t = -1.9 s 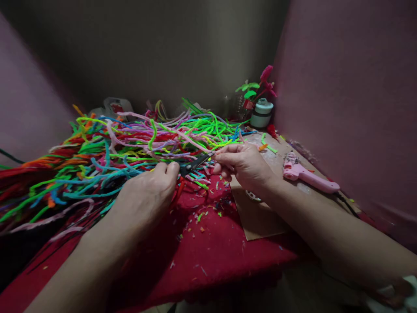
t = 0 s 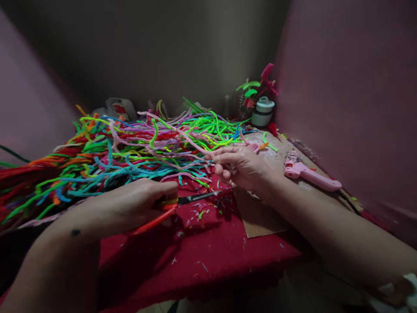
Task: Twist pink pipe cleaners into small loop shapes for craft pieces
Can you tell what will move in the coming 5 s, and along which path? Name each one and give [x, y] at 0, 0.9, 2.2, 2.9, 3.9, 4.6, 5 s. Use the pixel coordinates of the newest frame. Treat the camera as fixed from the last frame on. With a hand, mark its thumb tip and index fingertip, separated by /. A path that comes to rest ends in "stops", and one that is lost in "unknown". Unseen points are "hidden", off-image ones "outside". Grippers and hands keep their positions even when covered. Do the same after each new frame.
pink pipe cleaner: [179, 132] [147, 121] [155, 161] [187, 159] [180, 160] [183, 160] [186, 162]
right hand: [214, 160]/[211, 159] [194, 183]/[202, 195] [207, 159]/[201, 157] [203, 179]/[208, 190] [200, 174]/[197, 174] [197, 179]/[204, 188] [197, 179]/[201, 191]

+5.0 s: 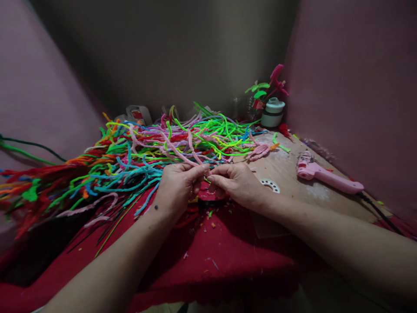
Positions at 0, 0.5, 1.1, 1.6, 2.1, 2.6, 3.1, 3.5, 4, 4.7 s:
pink pipe cleaner: [197, 161] [194, 160] [193, 159] [195, 160] [197, 160] [199, 157] [203, 163] [204, 169] [206, 167] [201, 171]
left hand: [210, 164]/[207, 177] [209, 164]/[205, 170] [207, 164]/[203, 170] [208, 166]/[204, 175] [211, 166]/[206, 178] [207, 169]/[212, 166] [209, 180]/[205, 187] [208, 178]/[204, 181] [209, 177]/[205, 184] [204, 169]/[201, 180]
right hand: [208, 177]/[211, 189] [209, 177]/[215, 188] [205, 176]/[211, 187] [207, 176]/[212, 185] [209, 178]/[213, 186] [215, 175]/[219, 180] [210, 182]/[217, 193] [212, 180]/[212, 190] [209, 182]/[214, 195] [205, 182]/[214, 194]

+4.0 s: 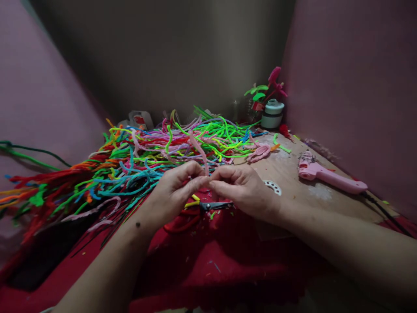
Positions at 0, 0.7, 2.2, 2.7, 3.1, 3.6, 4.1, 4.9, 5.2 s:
pink pipe cleaner: [206, 170] [202, 173] [209, 188] [207, 195] [215, 191] [214, 181] [209, 180] [207, 183] [210, 191]
left hand: [209, 179]/[206, 186] [204, 171]/[201, 182] [204, 175]/[203, 181] [206, 176]/[204, 180] [209, 176]/[208, 178] [208, 173]/[207, 179] [210, 172]/[210, 180] [209, 170]/[207, 177] [212, 170]/[211, 174]
right hand: [210, 184]/[215, 197] [206, 184]/[214, 196] [208, 187]/[211, 195] [204, 181]/[207, 189] [208, 187]/[206, 191] [205, 188]/[209, 196] [203, 187]/[211, 200] unknown

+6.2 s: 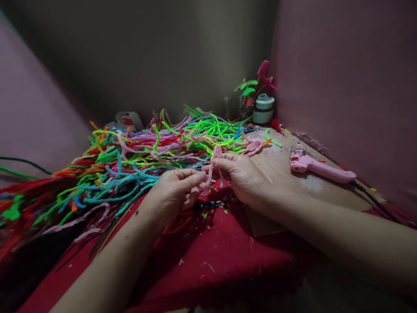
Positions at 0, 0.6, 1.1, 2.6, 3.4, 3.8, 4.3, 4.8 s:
pink pipe cleaner: [216, 163] [217, 165] [214, 170] [204, 164] [203, 167] [207, 170] [207, 167] [199, 164]
left hand: [206, 174]/[205, 183] [205, 179]/[211, 171] [205, 188]/[215, 188] [200, 174]/[193, 165] [208, 182]/[200, 177] [212, 188]/[209, 170] [208, 178]/[206, 181] [198, 170]/[196, 179]
right hand: [211, 162]/[215, 166] [215, 168]/[219, 166] [208, 171]/[211, 172] [206, 169]/[218, 180] [201, 175]/[206, 181] [200, 171]/[208, 178] [200, 171]/[208, 179] [199, 184]/[206, 188]

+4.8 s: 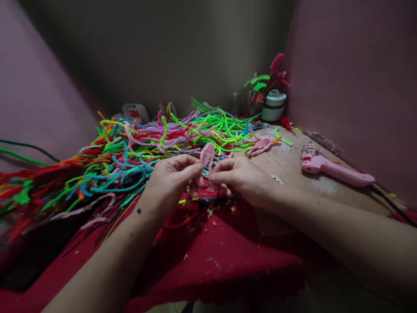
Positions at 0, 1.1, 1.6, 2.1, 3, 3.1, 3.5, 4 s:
pink pipe cleaner: [208, 158] [207, 158] [213, 157] [215, 165] [216, 164] [212, 160] [209, 167] [205, 182]
left hand: [207, 164]/[204, 173] [213, 169]/[212, 165] [213, 170]/[214, 166] [215, 178]/[214, 178] [217, 179]/[216, 183] [214, 178]/[213, 182] [210, 169]/[210, 161] [208, 167]/[205, 172]
right hand: [208, 179]/[214, 183] [213, 159]/[214, 173] [209, 161]/[216, 178] [215, 156]/[220, 166] [214, 160]/[217, 171] [210, 166]/[211, 173] [202, 173]/[211, 185] [198, 187]/[208, 200]

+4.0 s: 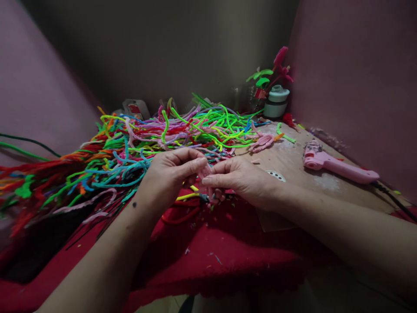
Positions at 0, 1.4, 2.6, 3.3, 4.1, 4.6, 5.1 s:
pink pipe cleaner: [206, 177] [209, 183] [208, 172] [213, 162] [225, 146] [223, 152] [215, 159]
left hand: [209, 162]/[206, 167] [205, 171]/[206, 177] [210, 165]/[208, 171] [212, 177]/[209, 181] [209, 160]/[210, 163] [230, 169]/[226, 177] [208, 161]/[204, 166]
right hand: [200, 181]/[210, 195] [201, 181]/[215, 197] [207, 182]/[221, 192] [209, 170]/[224, 178] [217, 149]/[220, 153] [214, 156]/[218, 163] [211, 164]/[218, 170]

